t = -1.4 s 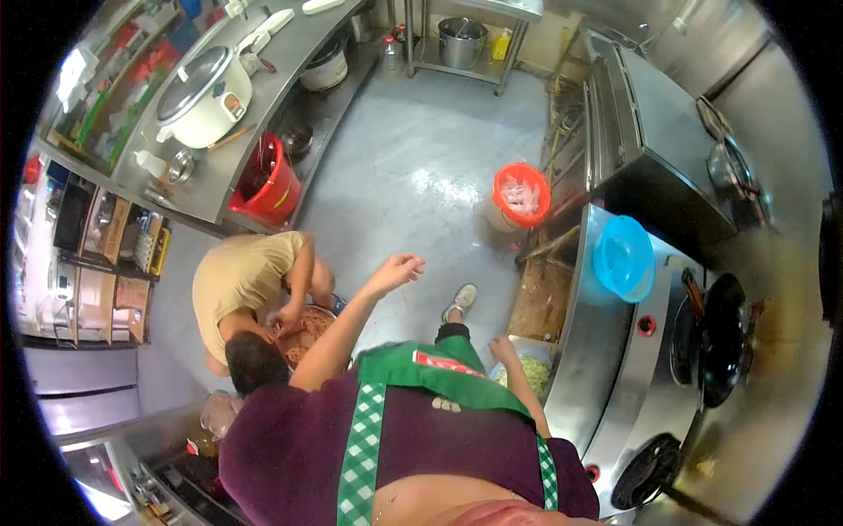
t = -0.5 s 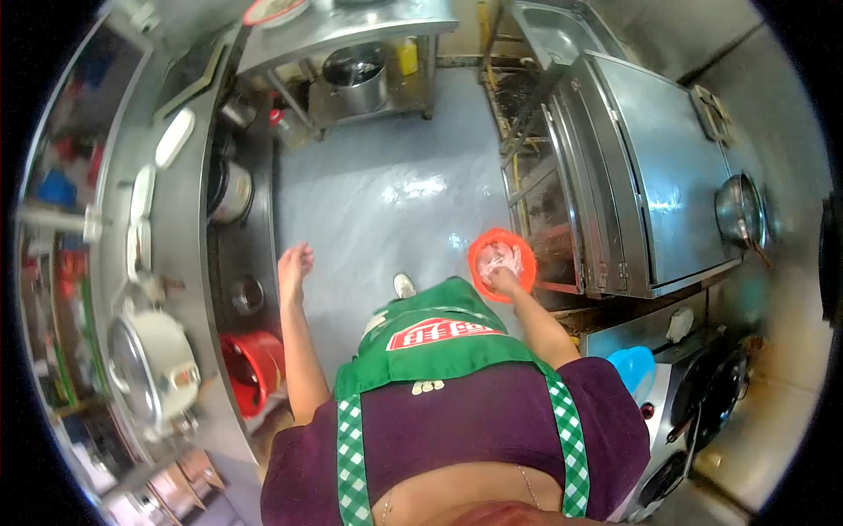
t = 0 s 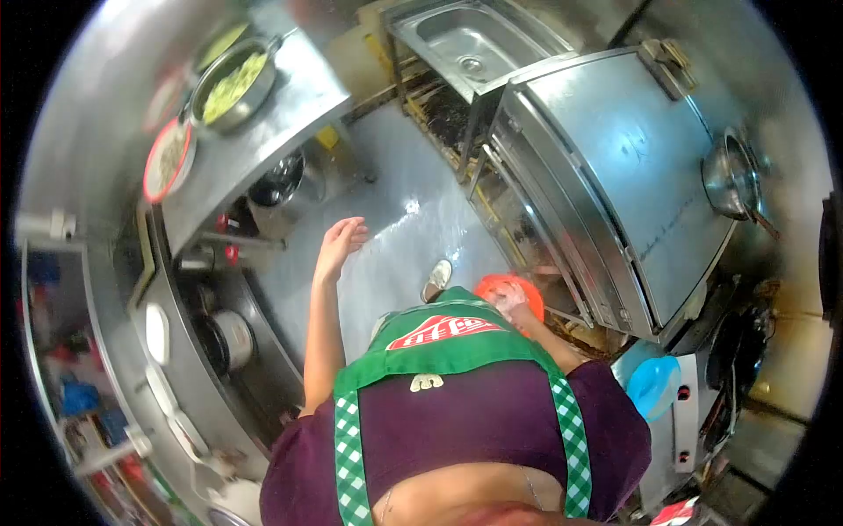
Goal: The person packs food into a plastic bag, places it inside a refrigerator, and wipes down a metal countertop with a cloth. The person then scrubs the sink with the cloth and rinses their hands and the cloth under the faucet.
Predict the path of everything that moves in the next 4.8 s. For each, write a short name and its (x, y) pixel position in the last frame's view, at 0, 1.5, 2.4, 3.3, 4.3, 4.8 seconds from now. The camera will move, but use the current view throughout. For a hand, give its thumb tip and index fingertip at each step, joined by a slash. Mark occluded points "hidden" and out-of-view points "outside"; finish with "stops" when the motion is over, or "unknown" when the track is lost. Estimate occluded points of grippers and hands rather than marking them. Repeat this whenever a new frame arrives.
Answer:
beige cleaning cloth: (694, 304) (698, 292) (721, 283) (643, 205) (516, 43) (679, 226)
left hand: (352, 223)/(360, 223) (463, 68)/(458, 74) (439, 96)/(437, 106) (411, 96)/(410, 105) (381, 123)/(379, 133) (405, 120)/(404, 129)
right hand: (504, 307)/(504, 304) (699, 306)/(707, 310) (730, 275)/(737, 273) (646, 184)/(663, 178) (536, 40)/(544, 41) (697, 222)/(705, 226)

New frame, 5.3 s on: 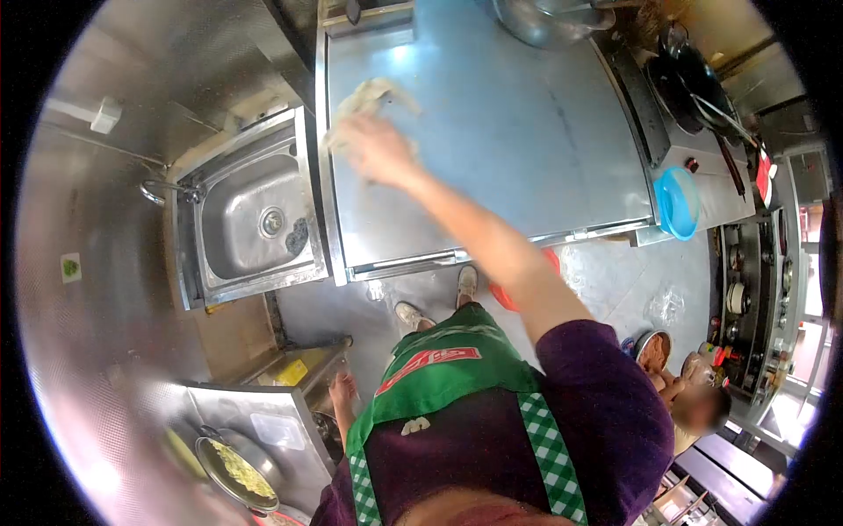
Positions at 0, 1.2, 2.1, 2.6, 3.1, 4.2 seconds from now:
beige cleaning cloth: (370, 108) (330, 112) (365, 51) (302, 125) (306, 296) (468, 178)
left hand: (339, 372)/(347, 373) (357, 382)/(364, 380) (361, 384)/(369, 385) (364, 399)/(372, 398) (335, 371)/(342, 374) (352, 360)/(355, 361)
right hand: (356, 150)/(344, 125) (331, 121)/(322, 92) (370, 54)/(362, 33) (314, 127)/(295, 114) (328, 298)/(302, 276) (446, 207)/(462, 172)

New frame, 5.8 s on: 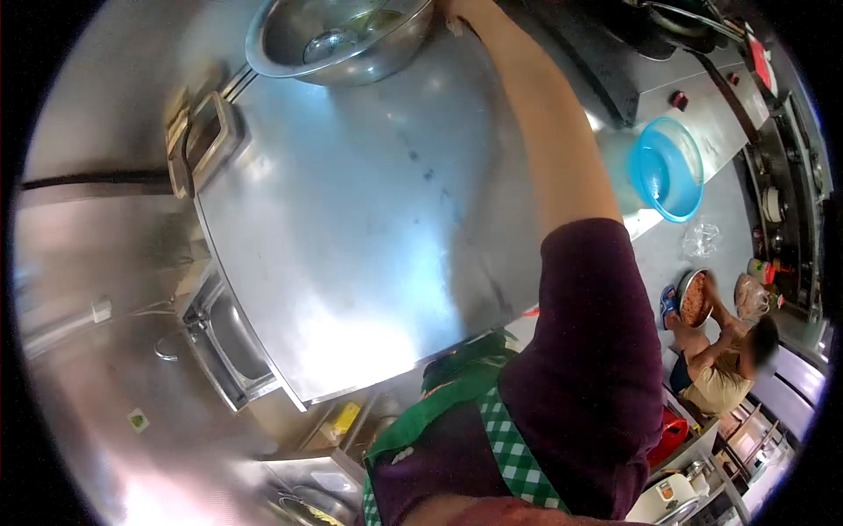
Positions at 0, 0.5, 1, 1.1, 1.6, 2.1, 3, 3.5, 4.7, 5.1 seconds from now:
beige cleaning cloth: hidden hidden (546, 159) (547, 164) (206, 297) (202, 285) (592, 246) (310, 375) (228, 330) (214, 305)
steel wool scourer: (289, 330) (289, 330) (289, 330) (289, 330) (289, 330) (289, 330) (289, 330) (289, 330) (278, 322) (232, 369)
left hand: (364, 421)/(371, 425) (366, 429)/(373, 432) (358, 422)/(365, 424) (352, 420)/(358, 423) (349, 433)/(359, 433) (349, 426)/(356, 426) (358, 393)/(365, 392) (293, 404)/(301, 403) (277, 329)/(277, 328) (234, 374)/(233, 373)
right hand: (440, 1)/outside (446, 2)/outside (573, 180)/(551, 160) (575, 187)/(557, 165) (223, 292)/(206, 296) (213, 281)/(200, 286) (592, 275)/(596, 249) (330, 391)/(307, 376) (224, 338)/(222, 317) (220, 303)/(217, 310)

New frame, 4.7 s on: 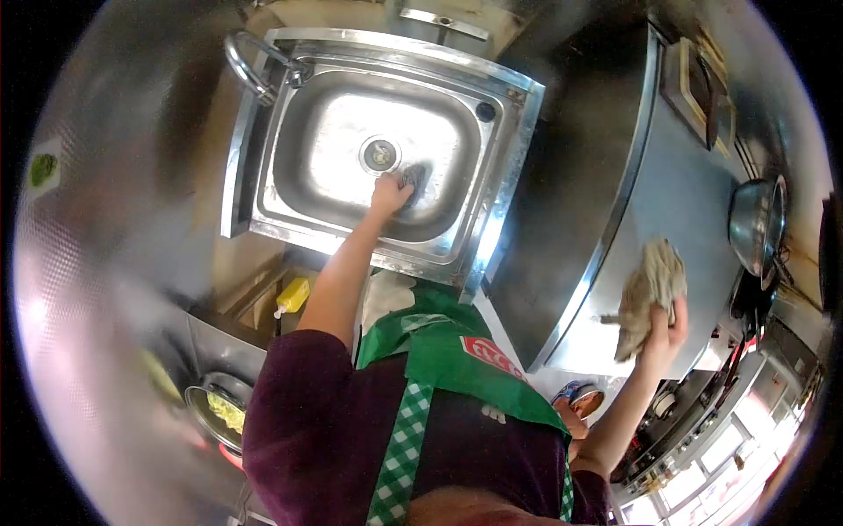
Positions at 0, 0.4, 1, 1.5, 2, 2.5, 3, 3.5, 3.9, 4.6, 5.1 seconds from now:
beige cleaning cloth: (651, 292) (419, 97) (441, 84) (462, 86) (470, 188) (388, 245) (290, 213) (268, 220) (272, 127) (276, 123) (244, 196)
steel wool scourer: (414, 180) (306, 186) (280, 207) (290, 201) (286, 202) (254, 253) (231, 246) (236, 255) (235, 266) stops
left hand: (410, 188)/(401, 184) (306, 197)/(298, 191) (274, 211)/(270, 203) (283, 204)/(280, 197) (277, 207)/(271, 201) (251, 264)/(244, 257) (228, 251)/(223, 242) (227, 261)/(221, 253) (223, 268)/(214, 258) stops
right hand: (658, 305)/(667, 282) (442, 110)/(416, 106) (450, 101)/(439, 82) (463, 103)/(466, 80) (457, 208)/(471, 191) (377, 252)/(390, 245) (287, 232)/(292, 222) (288, 235)/(270, 226) (274, 126)/(269, 113) (273, 127)/(271, 110) (257, 208)/(244, 194)

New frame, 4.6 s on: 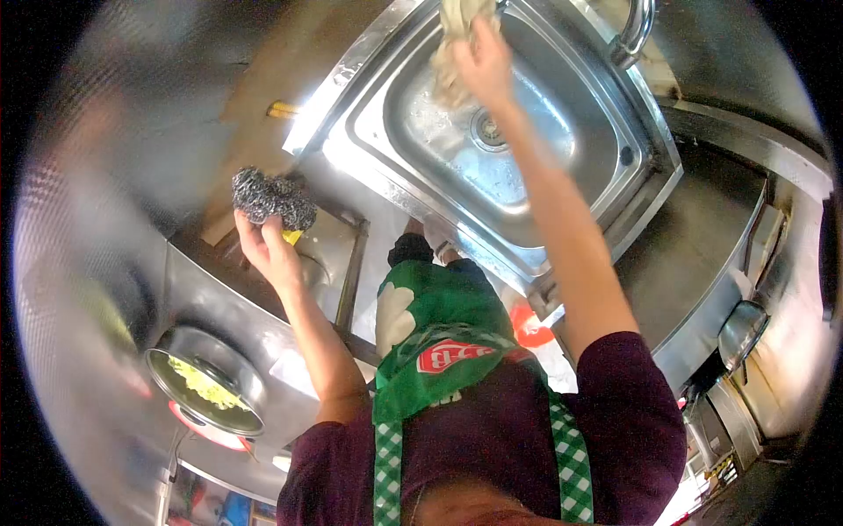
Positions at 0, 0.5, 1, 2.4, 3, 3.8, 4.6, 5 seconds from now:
beige cleaning cloth: (460, 39) (354, 109) (373, 93) (559, 196) (479, 127) (446, 131) (487, 126) (499, 115)
steel wool scourer: (274, 199) (277, 201) (281, 205) (629, 155) (589, 151) (530, 149) stops
left hand: (271, 216)/(260, 195) (283, 218)/(273, 199) (289, 215)/(279, 197) (637, 191)/(649, 173) (289, 252)/(296, 248) (292, 259)/(281, 259) (285, 227)/(295, 218) (541, 115)/(530, 95)
right hand: (455, 43)/(460, 19) (366, 136)/(356, 108) (366, 104)/(370, 80) (556, 211)/(560, 193) (556, 130)/(540, 115) (435, 150)/(437, 119) (506, 128)/(511, 102) (552, 97)/(546, 78)

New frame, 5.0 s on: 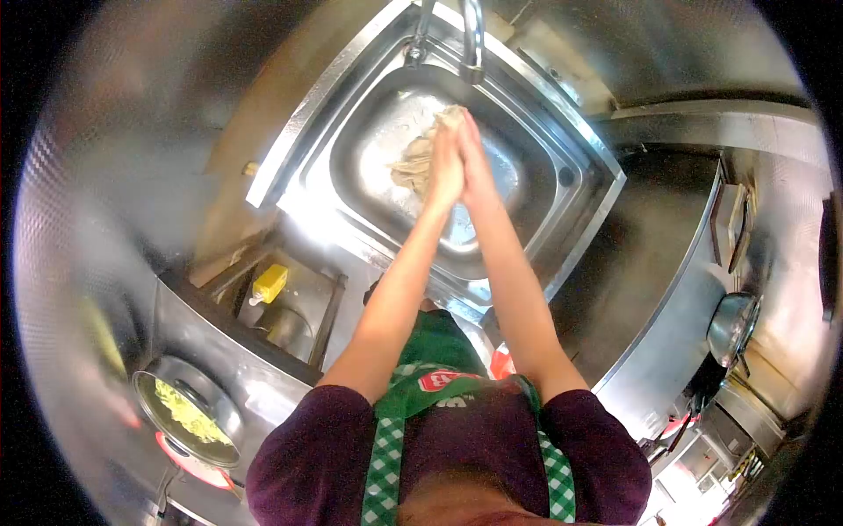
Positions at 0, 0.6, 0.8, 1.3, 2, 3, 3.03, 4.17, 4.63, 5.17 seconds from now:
beige cleaning cloth: (421, 155) (437, 135) (435, 132) (439, 165) (446, 147) (468, 145) (469, 137) (566, 155) (518, 262) (324, 186)
left hand: (456, 148)/(449, 133) (419, 51)/(399, 45) (399, 69)/(387, 72) (423, 133)/(449, 139) (438, 128)/(449, 129) (461, 130)/(454, 126) (458, 120)/(445, 114) (569, 179)/(575, 168) (504, 303)/(516, 292) (316, 209)/(325, 192)
right hand: (464, 130)/(463, 115) (479, 114)/(453, 106) (467, 111)/(449, 102) (416, 185)/(448, 158) (466, 143)/(486, 140) (490, 136)/(494, 132) (493, 127)/(496, 120) (587, 164)/(590, 164) (544, 221)/(531, 203) (342, 228)/(346, 195)

